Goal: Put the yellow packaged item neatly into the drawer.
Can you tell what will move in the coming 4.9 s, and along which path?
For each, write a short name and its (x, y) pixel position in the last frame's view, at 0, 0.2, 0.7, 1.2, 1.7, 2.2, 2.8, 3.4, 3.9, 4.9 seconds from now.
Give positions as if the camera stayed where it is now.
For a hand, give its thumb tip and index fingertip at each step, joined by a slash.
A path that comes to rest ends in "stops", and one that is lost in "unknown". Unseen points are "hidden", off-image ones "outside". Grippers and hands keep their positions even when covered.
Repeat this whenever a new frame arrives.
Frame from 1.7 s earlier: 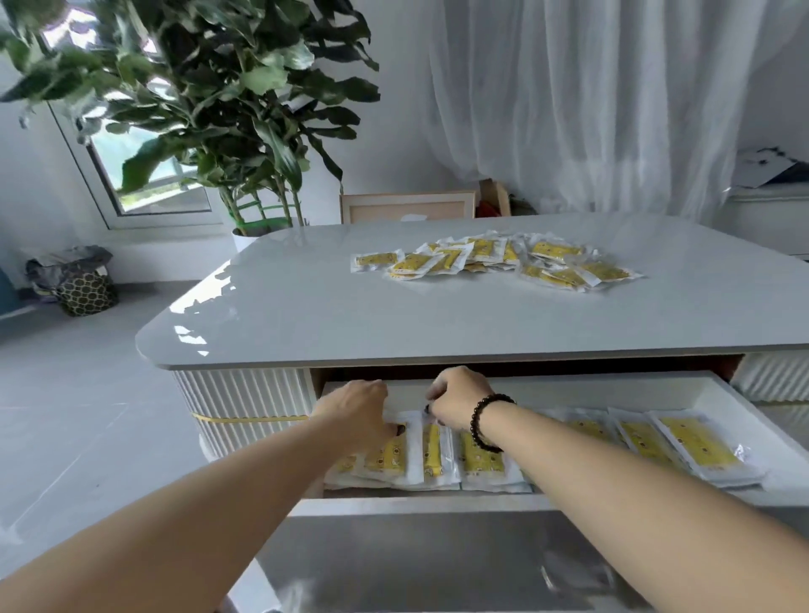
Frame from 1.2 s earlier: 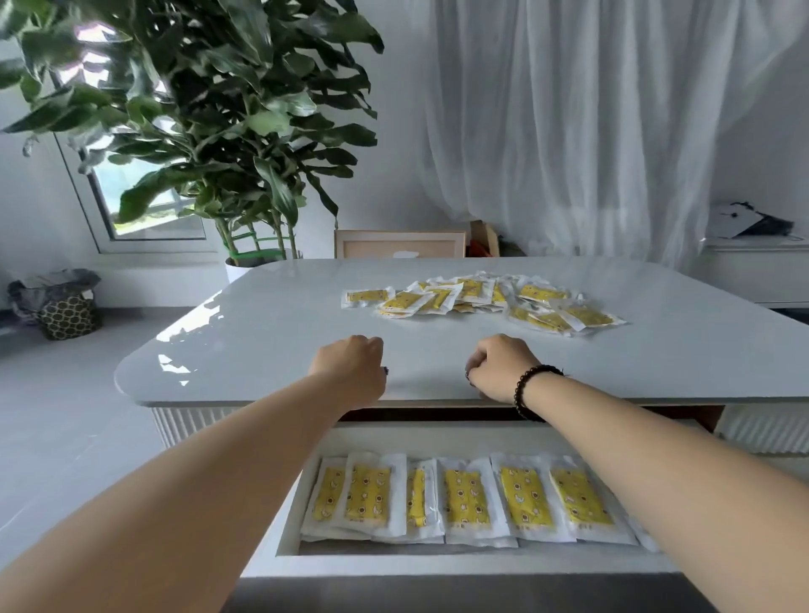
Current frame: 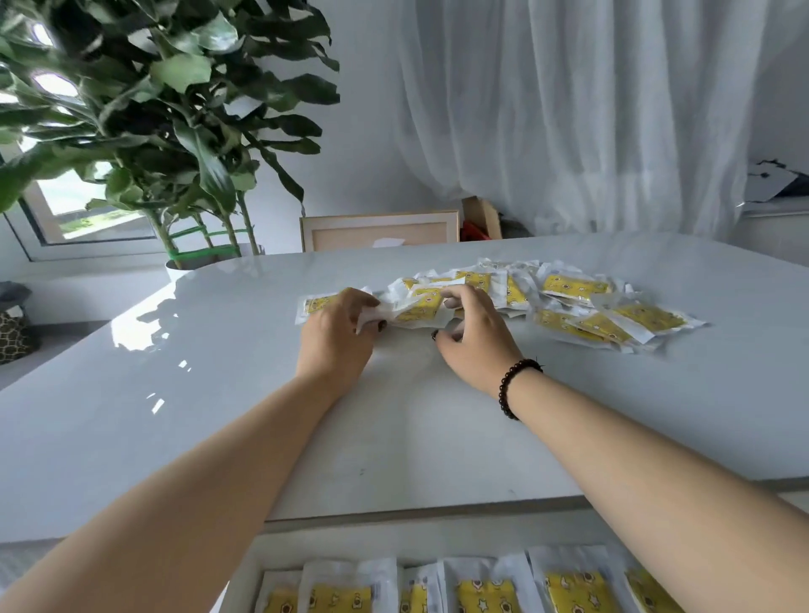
small stack of yellow packets: (415, 307) (387, 310) (394, 331) (412, 322) (436, 319) (450, 314) (427, 330) (404, 358) stops
yellow packet with white border: (322, 306) (322, 306) (322, 306) (322, 306) (322, 306) (357, 324) (360, 305) (359, 317) (345, 296) (380, 313)
yellow packet with white border: (434, 293) (434, 293) (434, 293) (434, 293) (434, 293) (434, 293) (434, 293) (434, 293) (426, 304) (392, 313)
left hand: (373, 321)/(376, 303) (366, 305)/(340, 289) (363, 325)/(359, 299) (387, 322)/(377, 306) (338, 325)/(335, 323) (364, 331)/(334, 305) (359, 312)/(352, 295) (352, 303)/(345, 305) (346, 310)/(329, 298) (378, 324)/(369, 301)
right hand: (442, 332)/(438, 295) (415, 346)/(420, 301) (424, 325)/(421, 294) (415, 328)/(434, 292) (440, 318)/(464, 298) (457, 310)/(472, 289) (446, 312)/(451, 270) (425, 320)/(422, 322) (441, 327)/(451, 332) (394, 302)/(412, 290)

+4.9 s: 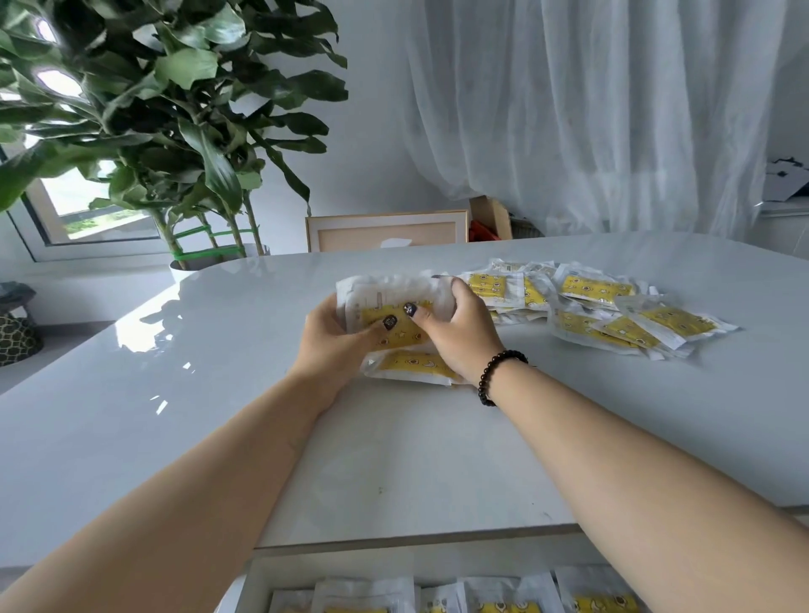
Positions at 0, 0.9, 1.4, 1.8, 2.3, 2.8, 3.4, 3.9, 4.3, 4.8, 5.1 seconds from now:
small stack of yellow packets: (415, 364) (430, 362) (453, 361) (460, 368) (471, 406) outside outside (568, 604) outside outside outside
yellow packet with white border: (394, 316) (346, 317) (337, 367) (357, 366) (382, 401) outside outside (382, 569) (376, 583) (457, 543) (505, 580)
left hand: (392, 328)/(383, 304) (338, 323)/(332, 316) (359, 384)/(339, 340) (371, 378)/(361, 347) (371, 415)/(369, 390) outside outside outside/(406, 565) outside/(385, 583) (441, 564)/(439, 542) outside
right hand: (408, 304)/(427, 292) (396, 383)/(423, 343) (436, 386)/(457, 346) (438, 397)/(462, 365) (465, 411)/(460, 398) outside outside outside/(585, 586) outside/(614, 599) (532, 527)/(533, 602) outside/(517, 603)

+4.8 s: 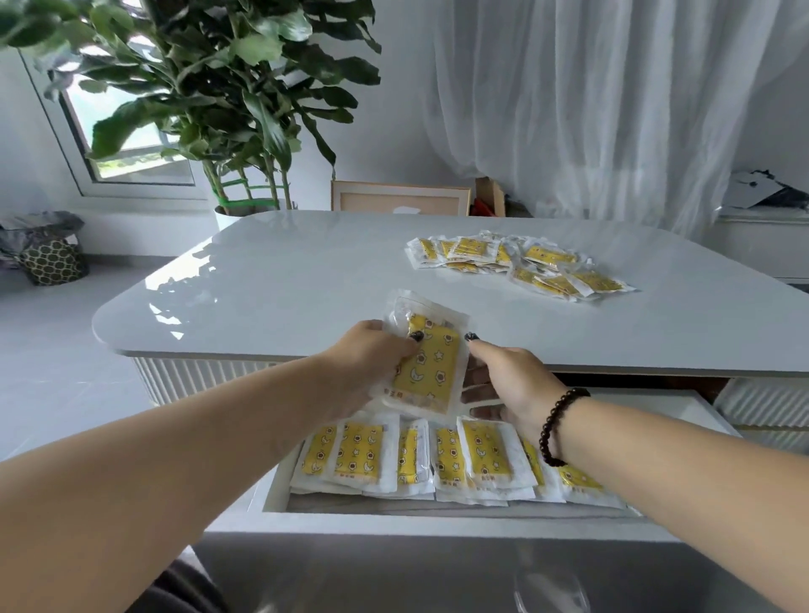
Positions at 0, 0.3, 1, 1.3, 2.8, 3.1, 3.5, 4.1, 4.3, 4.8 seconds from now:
yellow packet with white border: (426, 359) (447, 382) (573, 439) (560, 457) stops
pile of yellow packets: (518, 263) (518, 263) (518, 263) (518, 263) (518, 263) (518, 263) (499, 263) (465, 289) (465, 289) (457, 283)
packet with white printed back: hidden hidden hidden hidden hidden hidden hidden (505, 236) (505, 236) (486, 236)
left hand: (417, 345)/(417, 345) (445, 371)/(437, 377) (453, 406)/(461, 405) (476, 412)/(488, 413) (463, 275)/(460, 257) (478, 250)/(470, 231) (486, 255)/(471, 239) (446, 280)/(438, 263) (425, 255)/(420, 252) (422, 257)/(428, 252)
right hand: (460, 341)/(456, 373) (445, 382)/(450, 378) (575, 433)/(591, 432) (574, 441)/(586, 428) (546, 291)/(564, 274) (552, 240)/(571, 231) (506, 255)/(517, 247) (479, 265)/(471, 275) (507, 236)/(511, 231) (457, 244)/(477, 235)

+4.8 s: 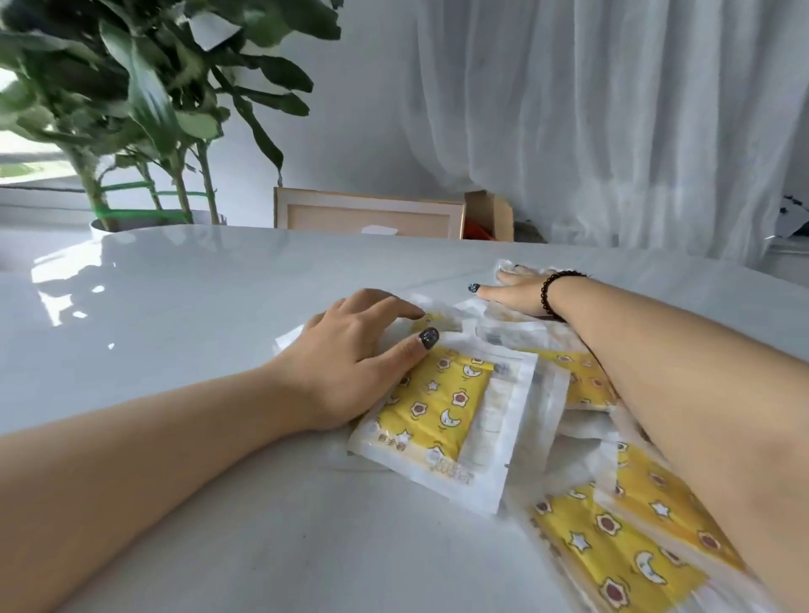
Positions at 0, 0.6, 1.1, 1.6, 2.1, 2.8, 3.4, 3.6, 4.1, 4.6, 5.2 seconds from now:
pile of yellow packets: (512, 398) (517, 414) (575, 473) (556, 484) (494, 432) stops
packet with white printed back: (518, 274) (593, 325) (732, 408) (776, 438) stops
yellow packet with white border: (613, 554) (613, 554) outside outside hidden hidden hidden hidden hidden hidden hidden
yellow packet with white border: hidden hidden hidden outside outside (556, 505) hidden hidden hidden hidden hidden
left hand: (426, 333)/(430, 310) (457, 394)/(439, 346) outside outside unknown
right hand: (472, 288)/(498, 271) (552, 334)/(576, 337) (679, 451)/(655, 410) (799, 603)/(741, 528) outside (569, 532)/(637, 579) unknown

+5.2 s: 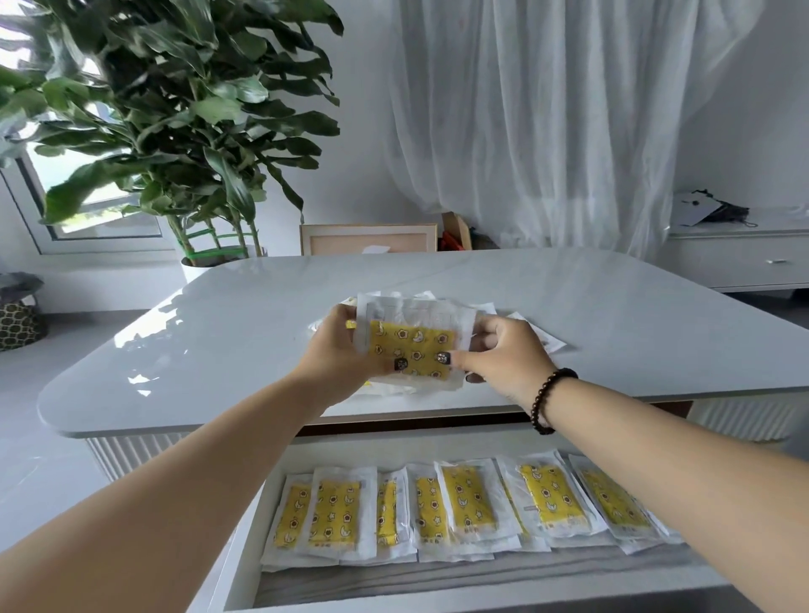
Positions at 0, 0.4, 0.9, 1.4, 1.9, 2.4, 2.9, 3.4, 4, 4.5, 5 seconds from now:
yellow packet with white border: (407, 344) (391, 367) (338, 352) (295, 374) (293, 388) (275, 388) (280, 389) (343, 415) (336, 417) (350, 393) (343, 383)
yellow packet with white border: (415, 345) (396, 367) hidden hidden hidden hidden hidden hidden hidden hidden hidden
yellow packet with white border: hidden hidden hidden (377, 381) (388, 381) (372, 390) (415, 395) (370, 361) (373, 366) (388, 352) (394, 347)
left hand: (396, 368)/(371, 323) (383, 387)/(381, 325) (332, 356)/(324, 339) (297, 372)/(297, 313) (291, 381)/(325, 301) (269, 381)/(306, 302) (280, 382)/(306, 298) (334, 381)/(372, 401) (341, 340)/(369, 380) (364, 332)/(383, 362) (364, 336)/(366, 350)
right hand: (444, 359)/(452, 336) (418, 376)/(426, 375) (398, 369)/(400, 348) (390, 414)/(399, 368) (401, 385)/(401, 361) (395, 423)/(367, 396) (418, 413)/(397, 386) (412, 346)/(393, 336) (404, 406)/(397, 424) (437, 348)/(420, 327) (421, 338)/(422, 321)

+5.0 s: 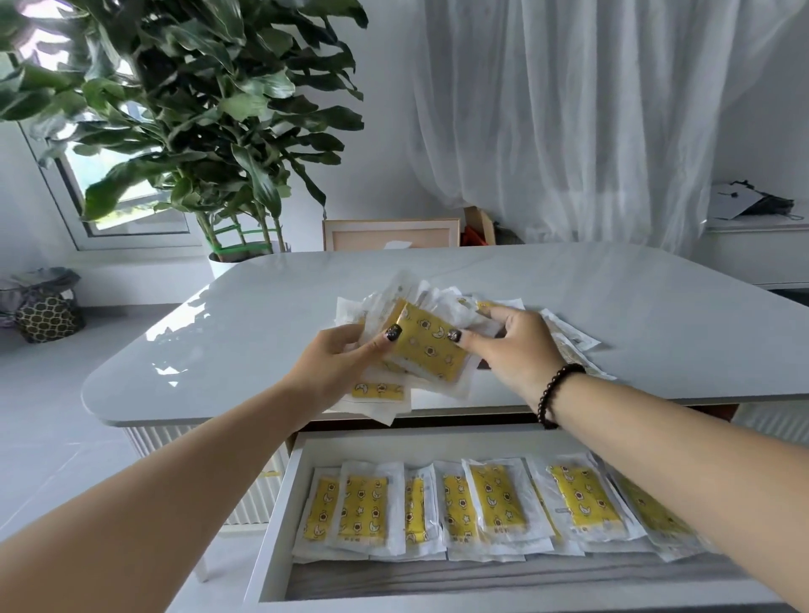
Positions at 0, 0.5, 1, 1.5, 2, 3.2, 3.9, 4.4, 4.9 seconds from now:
yellow packet with white border: (375, 379) (373, 368) (388, 356) (384, 365) (392, 357) (327, 443) (371, 402) (446, 392) (474, 385)
yellow packet with white border: (427, 344) (427, 354) (469, 362) (471, 366) (440, 413) (437, 498) (442, 506) stops
left hand: (397, 332)/(398, 347) (389, 344)/(372, 344) (403, 355)/(398, 344) (393, 372)/(398, 329) (397, 363)/(387, 328) (345, 448)/(338, 407) (383, 363)/(364, 375) (427, 373)/(411, 368) (476, 415)/(466, 415)
right hand: (454, 335)/(455, 318) (452, 334)/(435, 332) (480, 337)/(470, 343) (473, 362)/(459, 353) (452, 426)/(431, 411) (428, 493)/(453, 480) (418, 380)/(410, 424) (479, 435)/(469, 418) (491, 388)/(502, 378)

